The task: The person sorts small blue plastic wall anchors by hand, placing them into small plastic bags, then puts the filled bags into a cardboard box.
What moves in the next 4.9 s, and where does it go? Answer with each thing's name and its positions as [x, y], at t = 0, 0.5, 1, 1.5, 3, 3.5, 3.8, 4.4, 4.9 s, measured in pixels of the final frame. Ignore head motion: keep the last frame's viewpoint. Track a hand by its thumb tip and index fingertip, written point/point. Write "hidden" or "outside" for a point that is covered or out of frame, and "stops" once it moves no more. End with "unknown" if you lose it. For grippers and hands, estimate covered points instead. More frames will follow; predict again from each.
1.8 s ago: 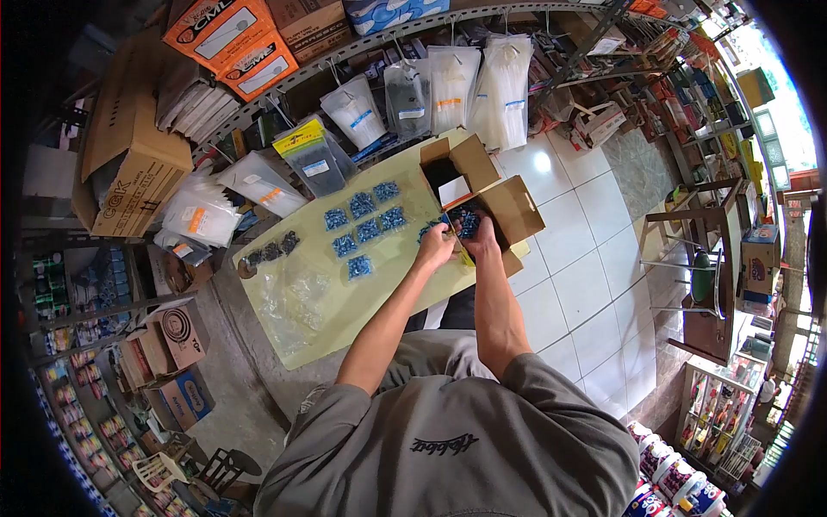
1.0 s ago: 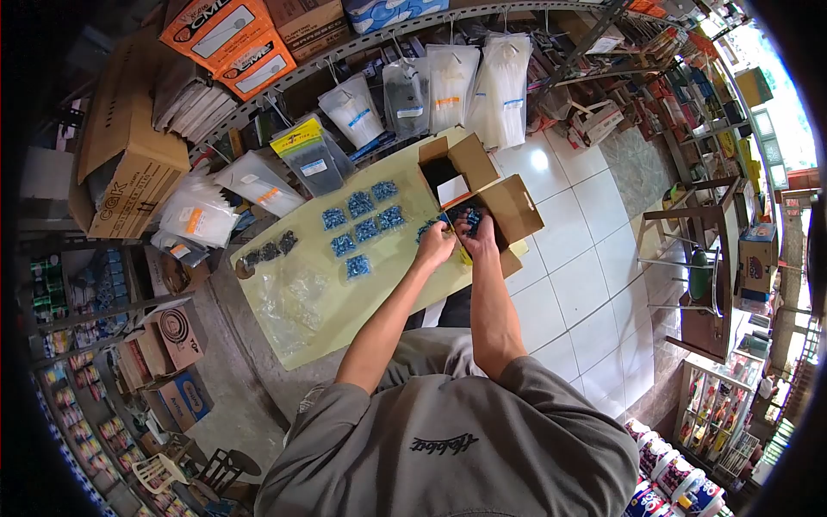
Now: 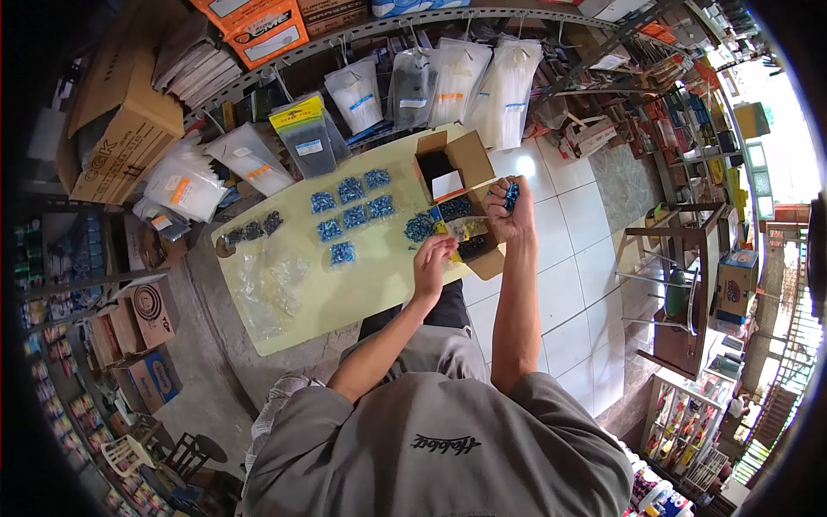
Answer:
handful of blue wall anchors: [512, 195] [479, 188] [402, 210] [413, 222] hidden hidden hidden hidden hidden
left hand: [441, 244]/[448, 235] [388, 257]/[386, 242] [385, 265]/[382, 252] [404, 250]/[397, 239] [412, 233]/[399, 228] [411, 237]/[404, 227] [410, 235]/[399, 227] [384, 262]/[379, 252] [397, 268]/[394, 259]
right hand: [511, 175]/[508, 187] [474, 162]/[474, 181] [390, 191]/[397, 204] [390, 215]/[408, 224] [413, 236]/[413, 221] [412, 237]/[412, 223] [413, 225]/[412, 218] [435, 240]/[430, 232] [449, 230]/[444, 228]

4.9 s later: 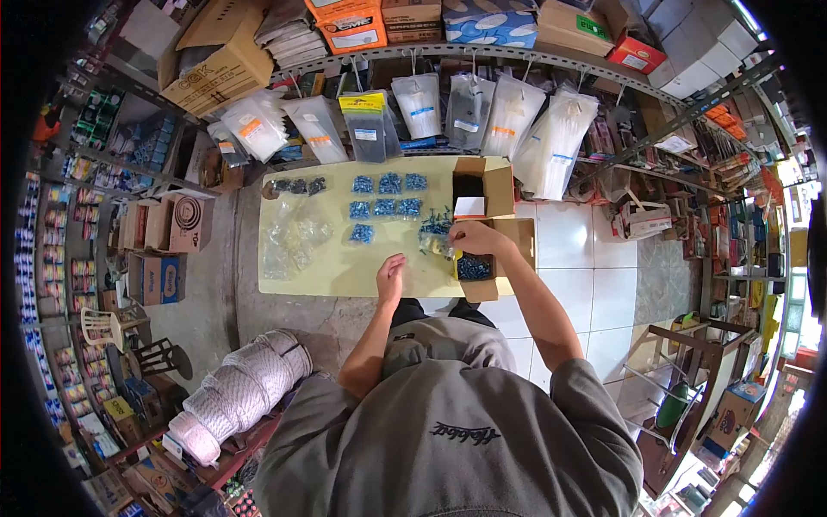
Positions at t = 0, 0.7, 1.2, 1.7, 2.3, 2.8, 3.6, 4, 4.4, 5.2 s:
small clear plastic bag: hidden hidden hidden [300, 239] [292, 237] [316, 237] [321, 241] [328, 253] [358, 266] [369, 264]
left hand: [400, 263]/[402, 254] [420, 257]/[423, 248] [343, 246]/[349, 242] [304, 246]/[297, 243] [276, 243]/[275, 239] [295, 239]/[298, 238] [322, 256]/[317, 237] [326, 262]/[324, 252] [352, 273]/[349, 264] [363, 276]/[364, 261]
right hand: [454, 244]/[451, 242] [460, 248]/[457, 252] [462, 239]/[468, 238] [392, 224]/[393, 213] [308, 233]/[310, 226] [319, 236]/[314, 223] [322, 238]/[326, 224] [334, 256]/[336, 242] [359, 273]/[365, 258] [383, 266]/[378, 260]

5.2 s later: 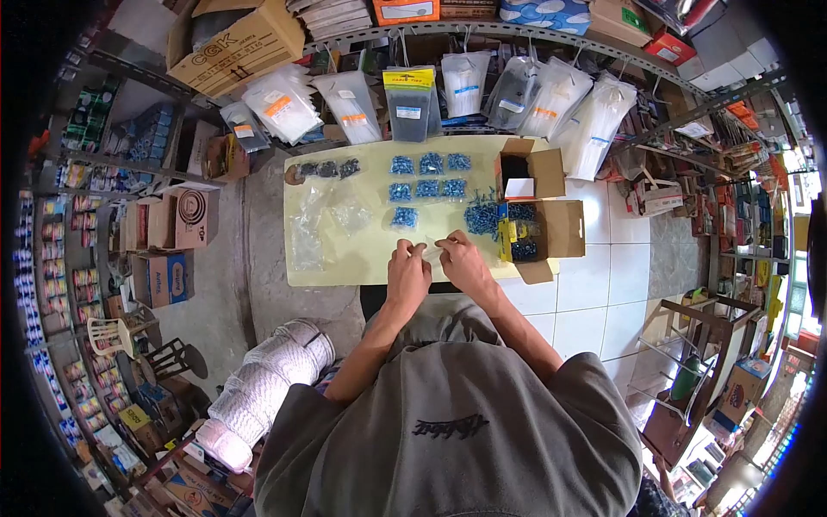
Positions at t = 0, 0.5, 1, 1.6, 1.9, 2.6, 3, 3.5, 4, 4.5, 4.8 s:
small clear plastic bag: [430, 251] [437, 248] [433, 249] [400, 251] [396, 255] [416, 255] [408, 256] [405, 260] [406, 253] [422, 247] [419, 246]
left hand: [423, 264]/[424, 247] [427, 258]/[426, 244] [444, 270]/[437, 230] [413, 268]/[398, 231] [409, 268]/[393, 235] [429, 259]/[416, 236] [423, 262]/[412, 244] [419, 265]/[408, 247] [420, 257]/[408, 240] [434, 251]/[422, 228] [434, 251]/[423, 231]
right hand: [446, 253]/[440, 246] [451, 249]/[450, 244] [439, 252]/[441, 241] [479, 212]/[475, 205] [481, 212]/[477, 207] [431, 245]/[430, 234] [468, 224]/[464, 218] [461, 225]/[462, 222] [435, 222]/[439, 215] [433, 239]/[431, 226] [449, 222]/[447, 209]

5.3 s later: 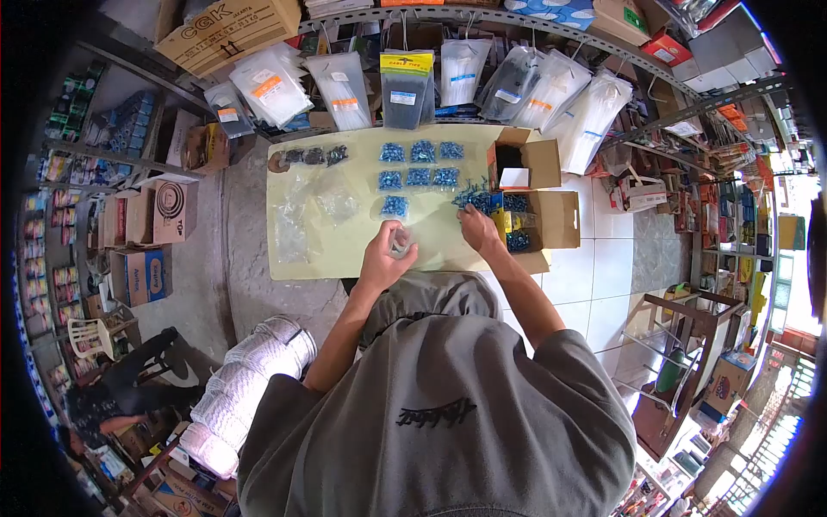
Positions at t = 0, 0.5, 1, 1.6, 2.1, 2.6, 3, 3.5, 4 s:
small clear plastic bag: [401, 242] [402, 241] [414, 238] [409, 238] [398, 242] [401, 243] [406, 234] [415, 232] [404, 235]
left hand: [416, 247]/[403, 230] [418, 245]/[405, 229] [433, 241]/[419, 218] [424, 240]/[412, 222] [414, 243]/[402, 225] [417, 245]/[404, 225] [421, 238]/[407, 216] [432, 237]/[419, 212] [421, 236]/[407, 217]
right hand: [467, 222]/[463, 220] [466, 215]/[465, 205] [429, 241]/[420, 224] [469, 207]/[465, 190] [466, 214]/[462, 208] [454, 215]/[453, 206] [427, 232]/[421, 212] [428, 235]/[427, 219] [465, 201]/[461, 193]

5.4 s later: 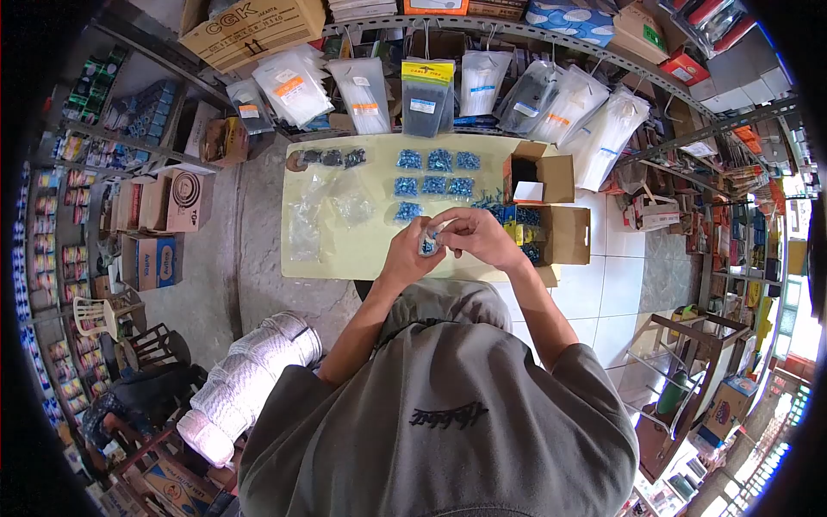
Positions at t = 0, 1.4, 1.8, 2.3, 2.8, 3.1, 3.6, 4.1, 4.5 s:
small clear plastic bag: [428, 242] [414, 242] [412, 244] [409, 245] [407, 246] [407, 246] [409, 247] [403, 249] [414, 243]
left hand: [443, 248]/[431, 223] [429, 241]/[417, 223] [428, 244]/[415, 227] [424, 244]/[412, 228] [421, 245]/[410, 228] [421, 245]/[408, 228] [423, 246]/[411, 229] [418, 249]/[405, 231] [429, 245]/[416, 225]
right hand: [441, 237]/[436, 229] [488, 227]/[485, 223] [483, 230]/[482, 227] [485, 229]/[484, 227] [483, 227]/[483, 224] [483, 227]/[481, 221] [475, 224]/[474, 217] [469, 223]/[468, 221] [443, 225]/[440, 220]

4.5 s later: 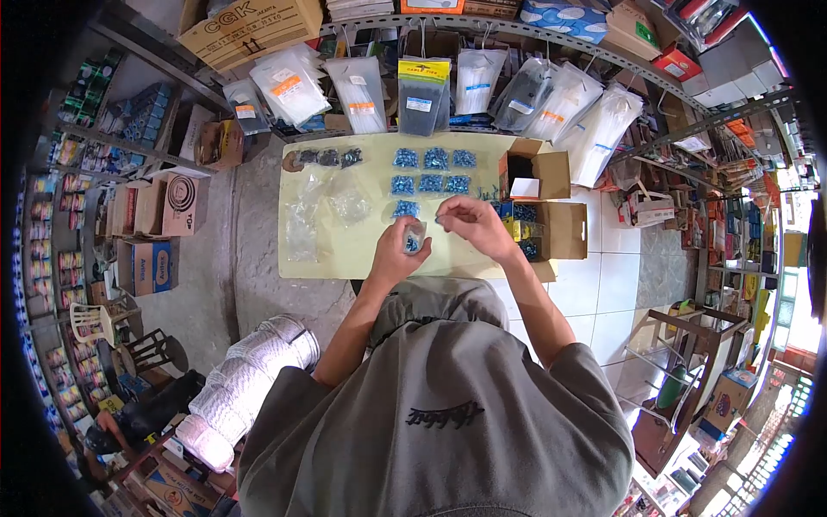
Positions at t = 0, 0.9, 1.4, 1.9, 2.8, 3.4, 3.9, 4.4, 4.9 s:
right hand: [442, 219]/[439, 215] [469, 194]/[467, 183] [467, 218]/[466, 216] [454, 204]/[456, 197] [462, 197]/[461, 181] [467, 206]/[466, 204] [465, 216]/[464, 207] [452, 210]/[455, 198] [431, 238]/[428, 223]

